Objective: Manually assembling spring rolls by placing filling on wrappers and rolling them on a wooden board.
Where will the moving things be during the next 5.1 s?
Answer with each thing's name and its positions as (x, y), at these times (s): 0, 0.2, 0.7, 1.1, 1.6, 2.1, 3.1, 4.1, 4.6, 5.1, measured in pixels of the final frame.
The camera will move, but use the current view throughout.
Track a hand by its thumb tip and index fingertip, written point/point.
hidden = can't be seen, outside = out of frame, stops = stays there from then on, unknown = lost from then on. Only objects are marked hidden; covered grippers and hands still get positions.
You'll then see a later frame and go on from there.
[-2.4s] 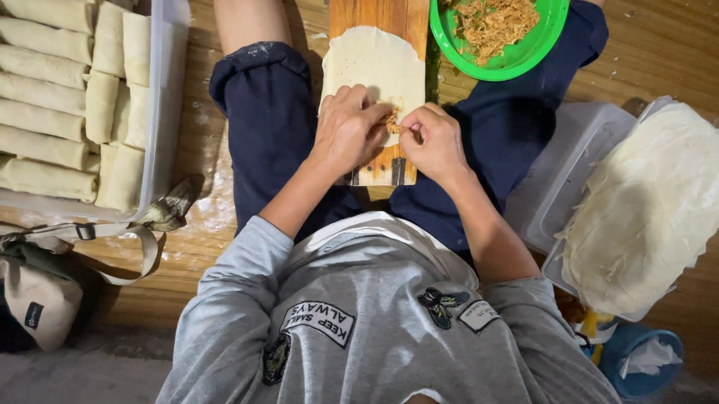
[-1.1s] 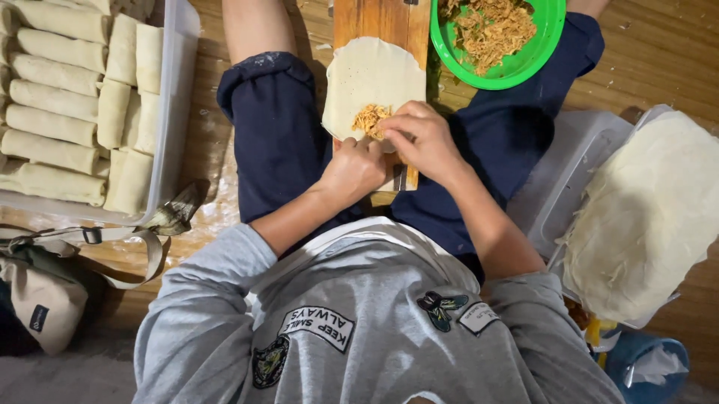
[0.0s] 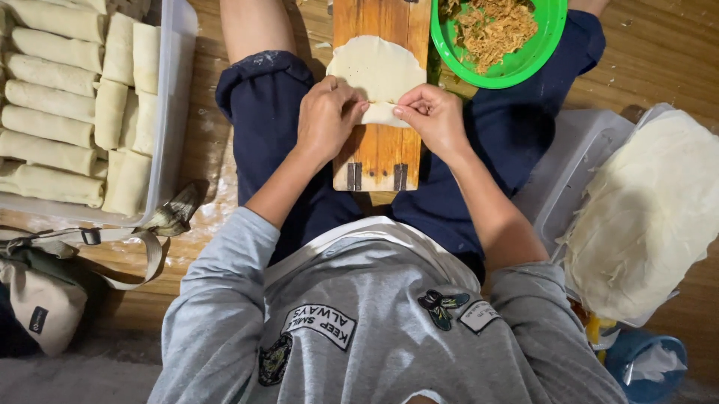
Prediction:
pale spring roll wrapper: (376, 81) (376, 81) (373, 81) (375, 81) (361, 80) (364, 81) (356, 73) (363, 78) (373, 85) (379, 80)
left hand: (366, 104)/(359, 106) (368, 106)/(366, 102) (396, 146)/(393, 109) (400, 140)/(402, 112) (383, 134)/(395, 101) (392, 139)/(386, 107) (341, 109)/(335, 106) (377, 120)/(362, 96) (381, 129)/(370, 95) (367, 111)/(370, 101)
right hand: (398, 114)/(399, 106) (399, 113)/(402, 101) (398, 112)/(400, 103) (401, 145)/(413, 125) (383, 170)/(408, 135) (402, 168)/(411, 137) (353, 105)/(348, 101) (380, 78)/(382, 59) (381, 135)/(383, 115) (398, 115)/(394, 108)

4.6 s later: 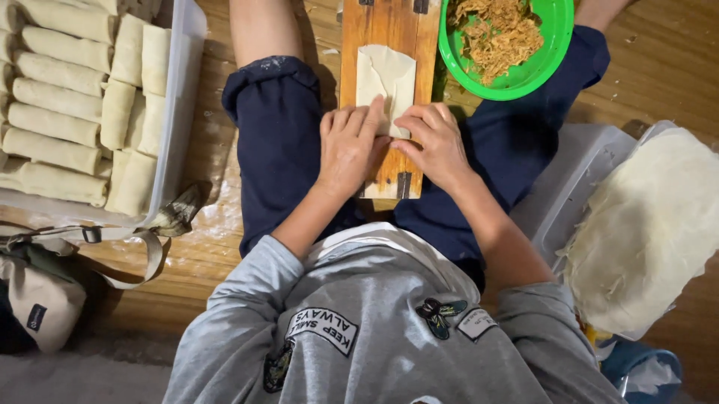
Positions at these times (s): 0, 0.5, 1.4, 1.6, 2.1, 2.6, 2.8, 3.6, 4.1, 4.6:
pale spring roll wrapper: (385, 92) (391, 88) (394, 79) (396, 78) (401, 53) (401, 37) (395, 82) (385, 82) (337, 106) (33, 164)
left hand: (391, 136)/(383, 102) (378, 118)/(382, 108) (377, 80)/(376, 65) (379, 76)/(389, 66) (381, 40)/(388, 17) (387, 51)/(391, 22) (384, 67)/(384, 57) (369, 86)/(376, 37) (339, 117)/(329, 97) (29, 168)/(24, 171)
right hand: (391, 142)/(394, 122) (408, 122)/(405, 116) (416, 89)/(410, 73) (414, 78)/(413, 75) (424, 43)/(414, 40) (411, 58)/(408, 32) (411, 78)/(407, 71) (384, 96)/(386, 64) (344, 120)/(341, 103) (329, 151)/(319, 132)

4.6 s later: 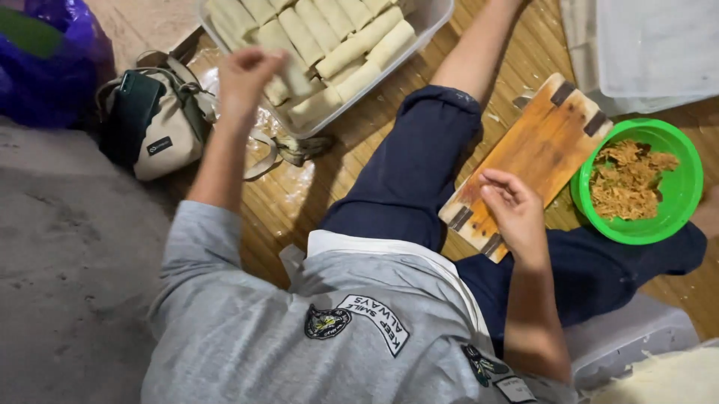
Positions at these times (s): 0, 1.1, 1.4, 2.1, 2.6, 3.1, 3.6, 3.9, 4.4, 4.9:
left hand: (283, 63)/(276, 62) (199, 2)/(168, 4) (266, 22)/(255, 2) (543, 213)/(579, 200) (542, 217)/(574, 204) (543, 217)/(573, 205) (547, 217)/(576, 204) (544, 217)/(577, 205) (572, 227)/(607, 218) (718, 379)/outside
right hand: (484, 194)/(485, 175) (479, 212)/(478, 197) (511, 251)/(515, 238) outside outside outside outside outside outside outside

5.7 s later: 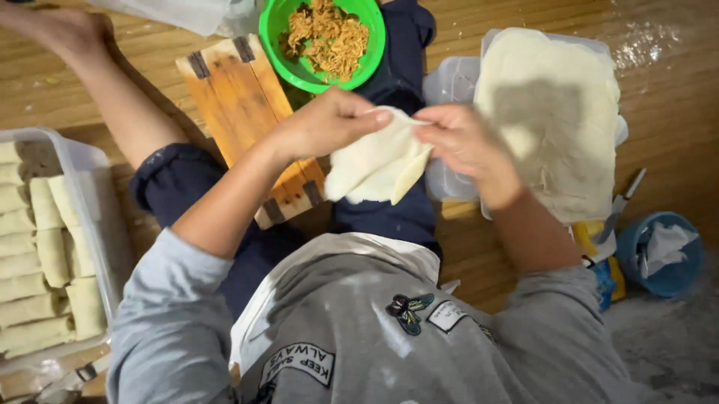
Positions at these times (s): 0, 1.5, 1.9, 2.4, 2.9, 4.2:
pale spring roll wrapper: (379, 157) (320, 209) (287, 193) (271, 173) (223, 91) (241, 160)
left hand: (380, 125)/(378, 134) (313, 187)/(308, 196) (252, 173)/(260, 183) (220, 174)/(214, 159) (182, 114)/(162, 81) (252, 215)/(226, 180)
right hand: (414, 135)/(411, 126) (320, 166)/(317, 146) (308, 199)/(305, 189) (269, 153)/(260, 148) (243, 83)/(226, 75) (324, 79)/(311, 58)

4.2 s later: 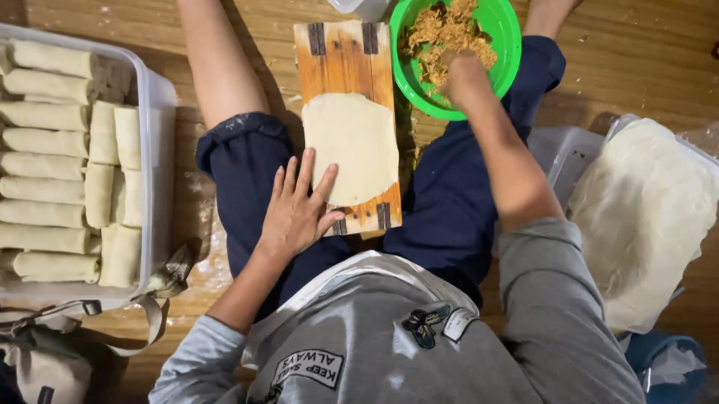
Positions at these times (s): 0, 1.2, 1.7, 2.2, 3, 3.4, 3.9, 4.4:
portion of shredded orange filling: (447, 70) (353, 157) (339, 177) (340, 188) (342, 184) (342, 184) (340, 171) hidden
left hand: (345, 212)/(332, 165) (332, 199)/(318, 170) (337, 191)/(332, 187) (332, 195)/(334, 174) (345, 211)/(344, 210) (349, 200)/(339, 196) (332, 180)/(329, 182) (333, 187)/(341, 164)
right hand: (449, 87)/(448, 60) (364, 163)/(354, 154) (358, 185)/(351, 180) (352, 192)/(348, 179) (371, 188)/(364, 182) (358, 199)/(356, 193) (366, 174)/(364, 174) (368, 171)/(368, 167)

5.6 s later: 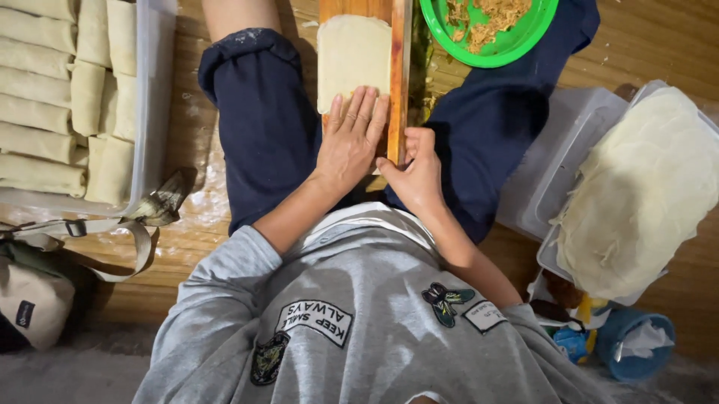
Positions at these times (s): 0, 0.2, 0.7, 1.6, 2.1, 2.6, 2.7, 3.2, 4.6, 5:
pale spring roll wrapper: (355, 65) (348, 68) (356, 69) (336, 56) (340, 72) (339, 71) (339, 70) (344, 64) (367, 55) (370, 57)
left hand: (379, 133)/(388, 98) (368, 130)/(381, 96) (386, 135)/(377, 96) (320, 100)/(312, 101) (342, 112)/(338, 101) (347, 114)/(342, 104) (348, 113)/(342, 93) (355, 113)/(347, 92) (357, 83)/(358, 75) (351, 76)/(347, 62)
right hand: (377, 166)/(404, 135) (373, 164)/(405, 131) (403, 146)/(414, 121) (325, 106)/(331, 104) (338, 53)/(344, 21) (345, 54)/(346, 32) (344, 54)/(346, 45) (345, 14)/(346, 16) (389, 88)/(385, 81) (397, 84)/(390, 68)

